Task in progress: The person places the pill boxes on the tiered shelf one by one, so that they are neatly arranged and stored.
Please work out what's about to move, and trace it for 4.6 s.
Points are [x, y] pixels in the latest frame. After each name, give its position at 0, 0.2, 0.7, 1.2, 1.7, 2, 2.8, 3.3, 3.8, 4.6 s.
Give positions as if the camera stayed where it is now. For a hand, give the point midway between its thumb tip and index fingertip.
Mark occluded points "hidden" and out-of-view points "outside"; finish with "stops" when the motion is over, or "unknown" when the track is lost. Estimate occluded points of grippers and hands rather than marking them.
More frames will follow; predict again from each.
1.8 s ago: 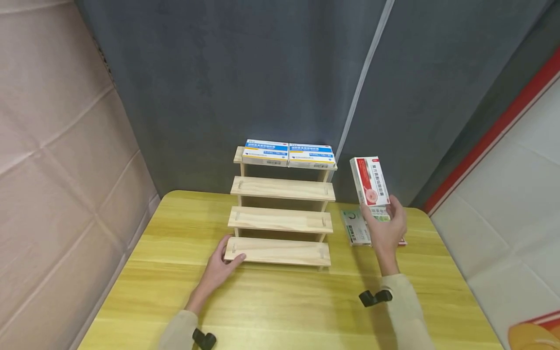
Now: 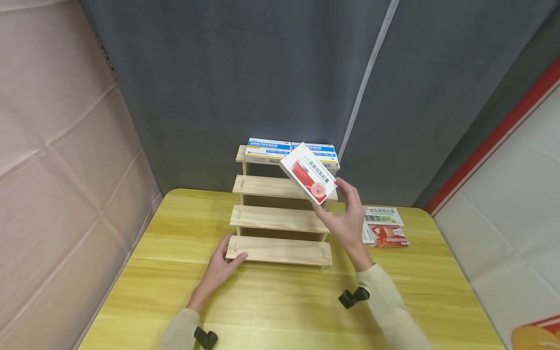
white and red pill box: [309, 173] [301, 177] [284, 184] [274, 186] [268, 188] [266, 187] stops
right hand: [327, 192] [320, 195] [303, 197] [293, 196] [288, 191] [286, 189] [290, 186] [295, 189] [322, 193] [358, 202]

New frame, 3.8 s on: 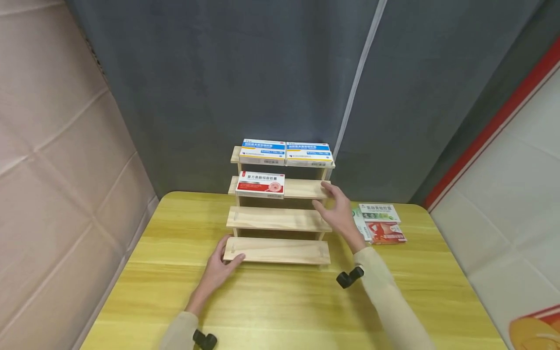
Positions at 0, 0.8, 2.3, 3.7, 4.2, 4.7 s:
right hand: [318, 192] [354, 200] [363, 228] [357, 238] [359, 236] [367, 233]

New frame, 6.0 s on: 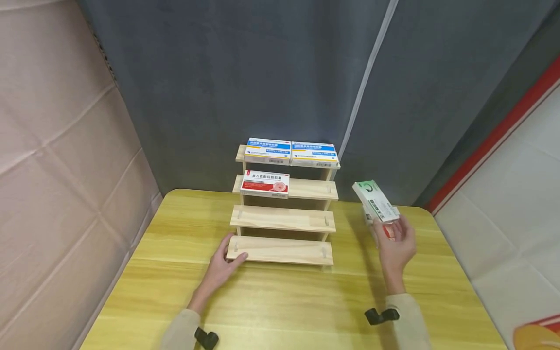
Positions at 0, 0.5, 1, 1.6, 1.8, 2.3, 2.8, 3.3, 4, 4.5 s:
white and green pill box: [375, 201] [373, 193] [364, 189] [348, 191] [339, 191] [327, 190] [321, 189] [315, 187] stops
right hand: [392, 219] [391, 213] [385, 209] [372, 205] [364, 202] [350, 197] [343, 193] [338, 190] [334, 187] [333, 186]

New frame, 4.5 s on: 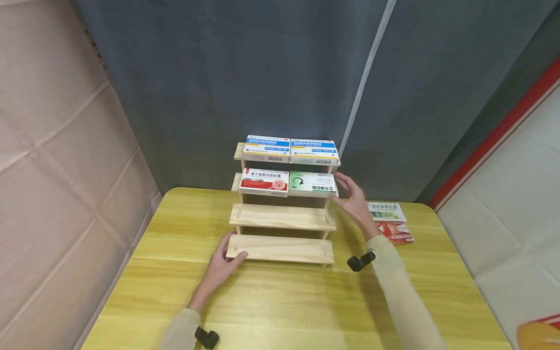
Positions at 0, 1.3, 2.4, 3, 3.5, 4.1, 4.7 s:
right hand: [333, 184] [362, 192] [397, 201] [408, 210] [408, 220] [399, 233] [395, 236]

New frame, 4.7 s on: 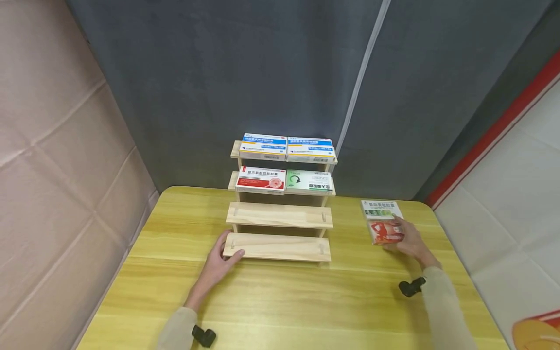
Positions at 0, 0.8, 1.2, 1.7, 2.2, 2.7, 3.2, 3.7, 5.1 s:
red-orange pill box: [385, 231] [384, 234] [385, 235] [385, 234] [387, 226] [389, 214] [385, 207] [382, 199] [347, 195]
right hand: [392, 234] [399, 242] [400, 244] [399, 243] [401, 234] [404, 224] [402, 218] [397, 211] [364, 203]

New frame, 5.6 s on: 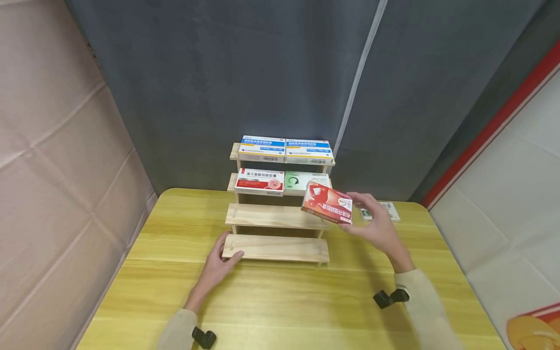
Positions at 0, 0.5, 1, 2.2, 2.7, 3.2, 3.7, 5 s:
red-orange pill box: [327, 203] [308, 215] [291, 219] [259, 216] stops
right hand: [344, 210] [325, 222] [308, 226] [274, 218] [271, 216] [276, 217] [295, 221] [352, 218]

